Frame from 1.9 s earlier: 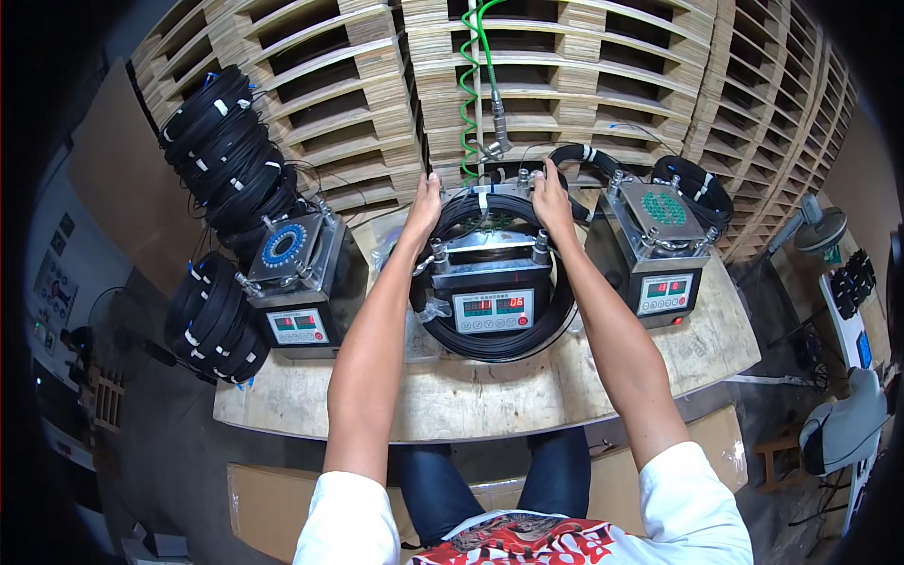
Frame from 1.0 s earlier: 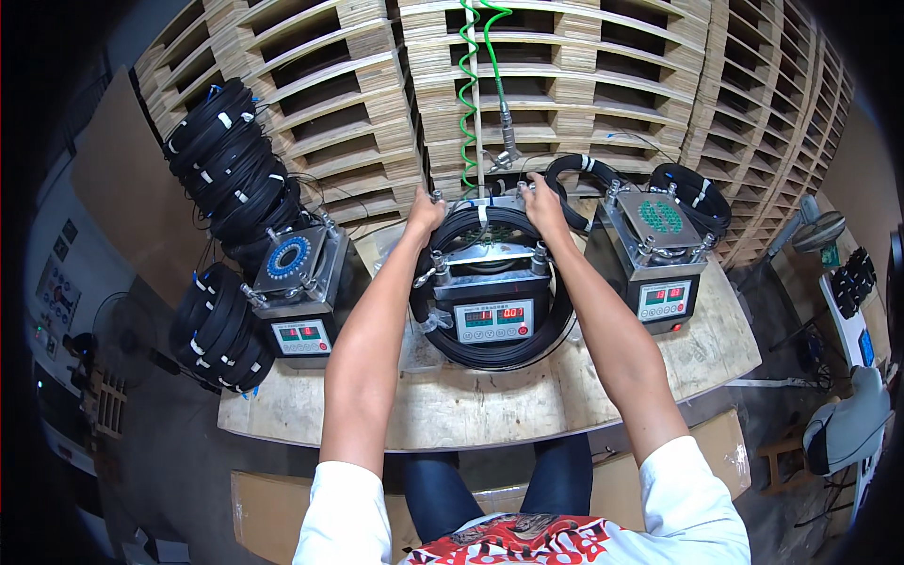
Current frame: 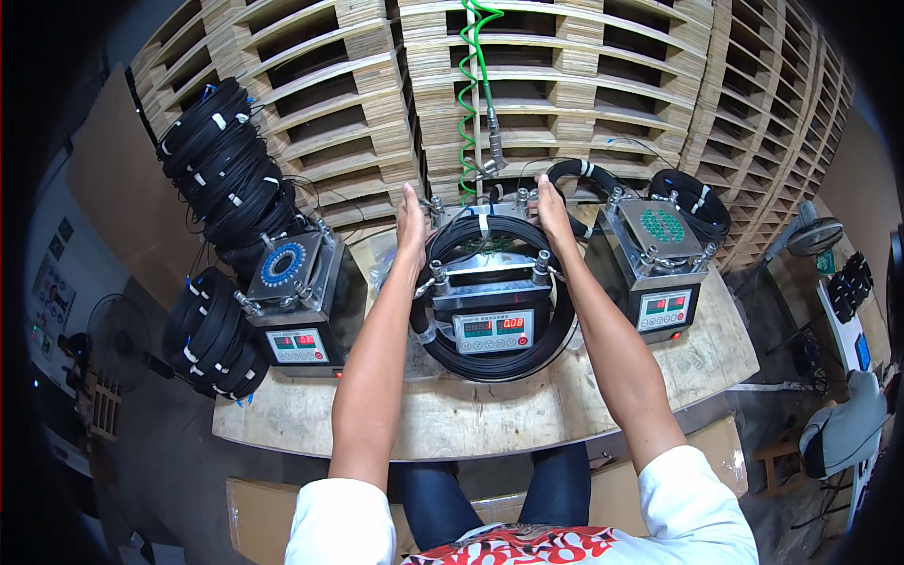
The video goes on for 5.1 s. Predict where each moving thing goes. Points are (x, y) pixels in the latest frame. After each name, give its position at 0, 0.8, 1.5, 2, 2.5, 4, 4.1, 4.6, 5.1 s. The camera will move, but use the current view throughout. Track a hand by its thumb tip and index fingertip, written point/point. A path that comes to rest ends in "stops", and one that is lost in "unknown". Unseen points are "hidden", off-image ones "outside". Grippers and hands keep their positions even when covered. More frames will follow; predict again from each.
left hand: (405, 184)/(420, 199) (415, 183)/(416, 194) (407, 186)/(425, 199) (408, 188)/(429, 201) (429, 184)/(450, 200) (426, 186)/(441, 202) (420, 187)/(438, 204) (432, 185)/(439, 186) (423, 184)/(431, 196)

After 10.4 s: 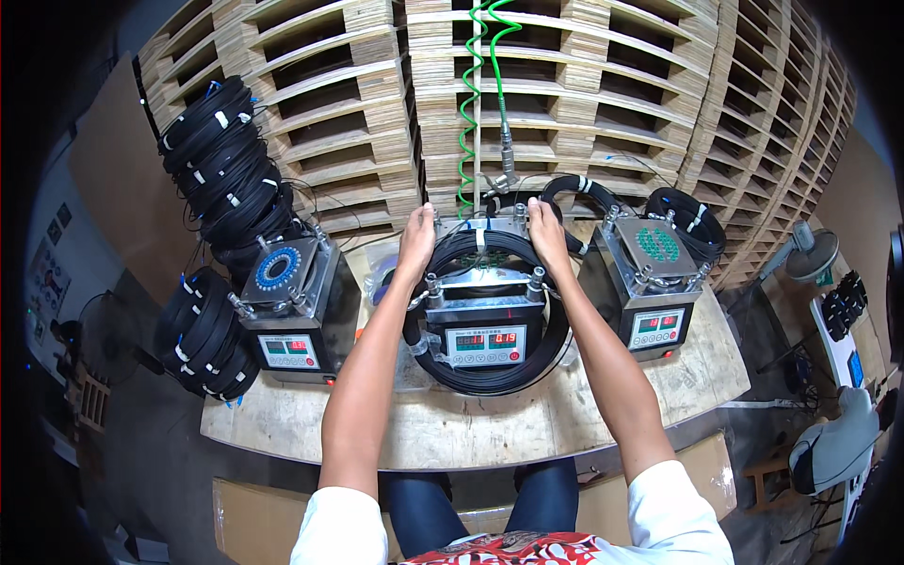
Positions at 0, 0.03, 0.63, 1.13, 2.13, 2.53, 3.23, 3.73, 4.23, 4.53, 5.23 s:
right hand: (533, 200)/(532, 204) (532, 200)/(532, 204) (525, 202)/(529, 206) (523, 206)/(525, 210) (525, 214)/(528, 212) (524, 216)/(525, 209) (525, 214)/(524, 208) stops

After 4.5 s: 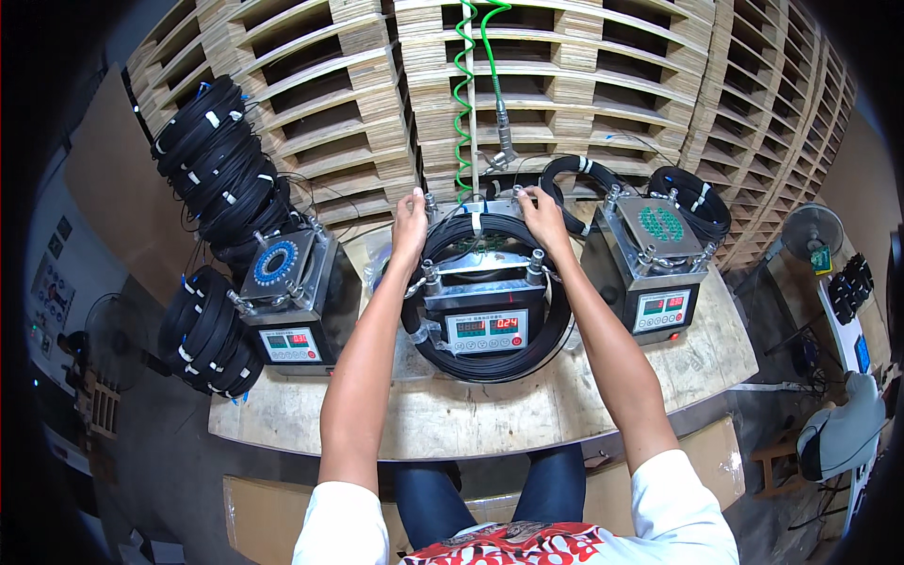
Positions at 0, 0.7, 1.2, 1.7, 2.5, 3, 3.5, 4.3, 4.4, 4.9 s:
left hand: (420, 190)/(411, 196) (424, 191)/(419, 201) (427, 191)/(421, 198) (425, 190)/(417, 197) (429, 188)/(434, 200) (426, 190)/(429, 203) stops
right hand: (521, 191)/(525, 194) (524, 190)/(525, 191) (528, 192)/(530, 193) (541, 180)/(538, 180) (538, 182)/(536, 183) (529, 186)/(528, 185) stops

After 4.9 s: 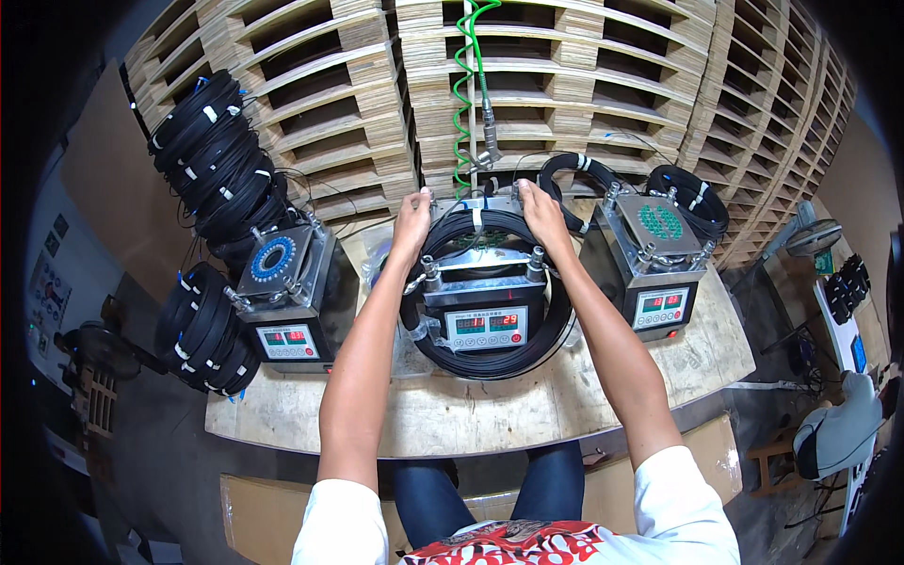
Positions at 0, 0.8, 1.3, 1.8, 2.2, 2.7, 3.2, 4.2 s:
metal clamp post with lever: (517, 189) (520, 188) (521, 190) (518, 190) (526, 189) (526, 193) (536, 190) (511, 194)
right hand: (524, 183)/(524, 183) (521, 185)/(522, 183) (524, 186)/(528, 181) (525, 194)/(522, 184) (534, 193)/(533, 187) (524, 179)/(524, 190) (529, 172)/(538, 168) (505, 184)/(499, 175)

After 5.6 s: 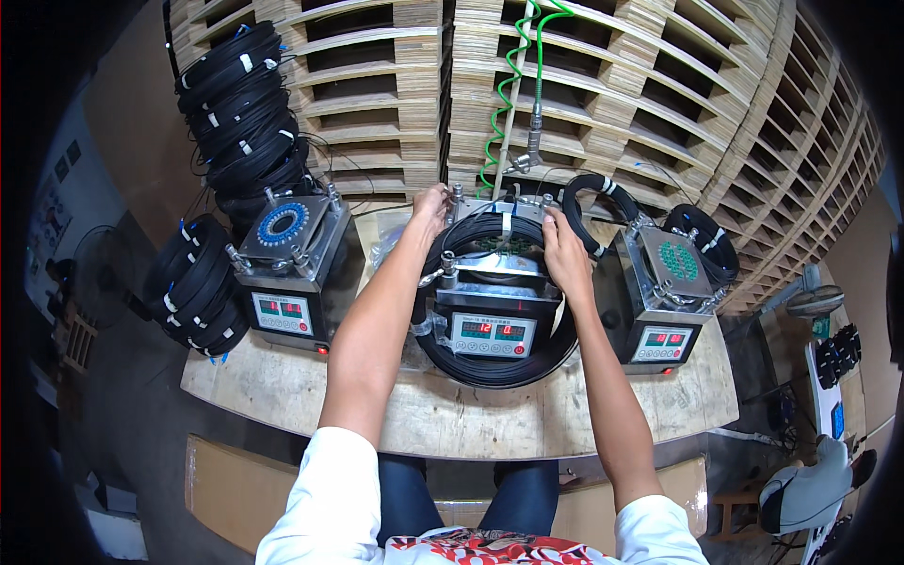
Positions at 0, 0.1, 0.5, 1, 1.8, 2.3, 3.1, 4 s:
left hand: (440, 179)/(443, 187) (443, 179)/(440, 185) (445, 181)/(440, 182) (449, 168)/(472, 188) (432, 286)/(417, 272) (462, 276)/(451, 274) (469, 290)/(429, 242) (463, 292)/(423, 245)
right hand: (546, 218)/(547, 210) (545, 217)/(546, 209) (547, 219)/(547, 211) (546, 220)/(545, 214) (546, 212)/(545, 210) (548, 211)/(548, 208) (567, 284)/(573, 284) (526, 195)/(528, 183)

